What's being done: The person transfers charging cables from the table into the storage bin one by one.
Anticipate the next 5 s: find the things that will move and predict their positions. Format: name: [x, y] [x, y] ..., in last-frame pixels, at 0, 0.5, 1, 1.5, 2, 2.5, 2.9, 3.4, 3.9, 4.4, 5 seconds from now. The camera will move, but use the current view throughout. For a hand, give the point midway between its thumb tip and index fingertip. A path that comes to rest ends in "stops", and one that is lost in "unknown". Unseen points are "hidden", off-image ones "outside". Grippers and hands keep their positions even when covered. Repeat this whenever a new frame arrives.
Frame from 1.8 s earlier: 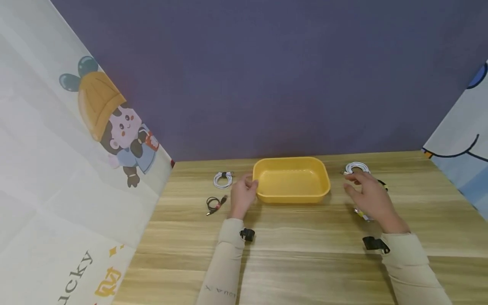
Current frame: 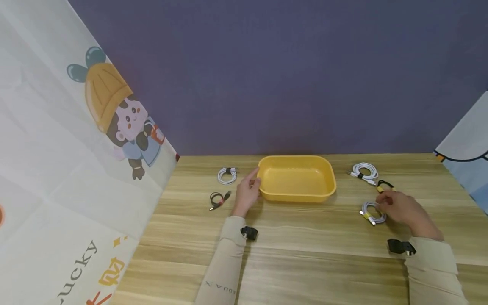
coiled white cable with yellow tie: [374, 213] [374, 213] [373, 212] [370, 209] [366, 204] [362, 201] [360, 197] [359, 193] [356, 190] [354, 188] [350, 185]
right hand: [383, 205] [383, 208] [382, 207] [380, 204] [376, 200] [372, 195] [370, 193] [370, 188] [368, 185] [367, 183] [364, 182]

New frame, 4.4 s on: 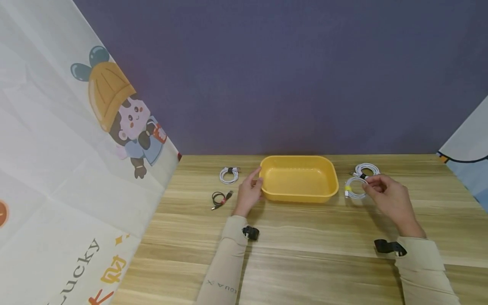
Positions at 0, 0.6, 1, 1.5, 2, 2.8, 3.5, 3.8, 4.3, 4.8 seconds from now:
coiled white cable with yellow tie: [356, 188] [352, 186] [349, 186] [347, 184] [344, 184] [340, 184] [334, 181] [331, 179] [328, 178] [323, 178]
right hand: [370, 184] [366, 182] [362, 183] [361, 181] [358, 181] [353, 181] [345, 177] [343, 176] [340, 174] [333, 173]

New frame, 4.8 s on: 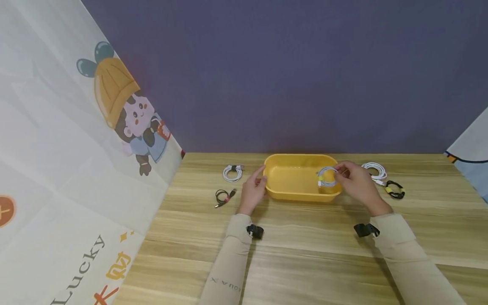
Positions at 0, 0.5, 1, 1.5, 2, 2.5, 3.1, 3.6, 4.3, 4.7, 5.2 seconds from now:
coiled white cable with yellow tie: [328, 177] [326, 175] [325, 178] [325, 181] [325, 183] [324, 188] stops
right hand: [338, 172] [335, 169] [332, 171] [330, 174] [328, 177] [324, 184] [323, 185] [324, 185] [322, 185] [321, 180] [330, 172]

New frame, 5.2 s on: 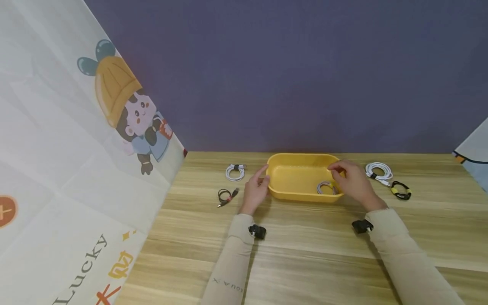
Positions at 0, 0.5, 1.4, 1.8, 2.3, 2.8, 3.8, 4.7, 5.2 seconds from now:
coiled white cable with black tie: [379, 172] [379, 172] [379, 172] [375, 174] [375, 175] [375, 174] [372, 172] [368, 167] [366, 166]
right hand: [334, 171] [358, 164] [378, 175] [379, 178] [379, 180] [378, 180] [376, 177] [371, 171] [369, 170]

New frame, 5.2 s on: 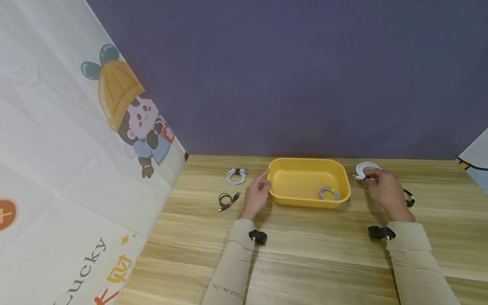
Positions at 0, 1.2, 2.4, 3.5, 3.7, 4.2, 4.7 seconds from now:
coiled white cable with black tie: [368, 171] [365, 167] [354, 167] [348, 167] [346, 167] [340, 168] [335, 170]
right hand: [371, 175] [367, 171] [358, 172] [351, 172] [349, 173] [343, 175] [339, 176]

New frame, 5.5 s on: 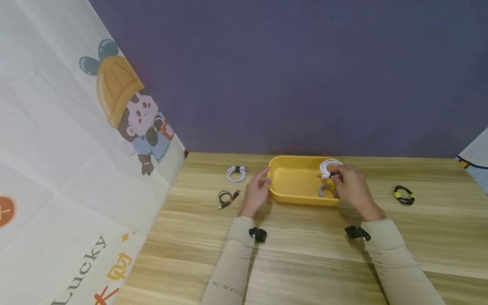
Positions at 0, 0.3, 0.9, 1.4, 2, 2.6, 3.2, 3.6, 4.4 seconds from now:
coiled white cable with black tie: [331, 169] [328, 169] [325, 171] [324, 172] [323, 172] [323, 174] stops
right hand: [335, 174] [332, 174] [329, 174] [327, 175] [324, 176] [324, 178] [325, 182] [327, 185] [323, 177]

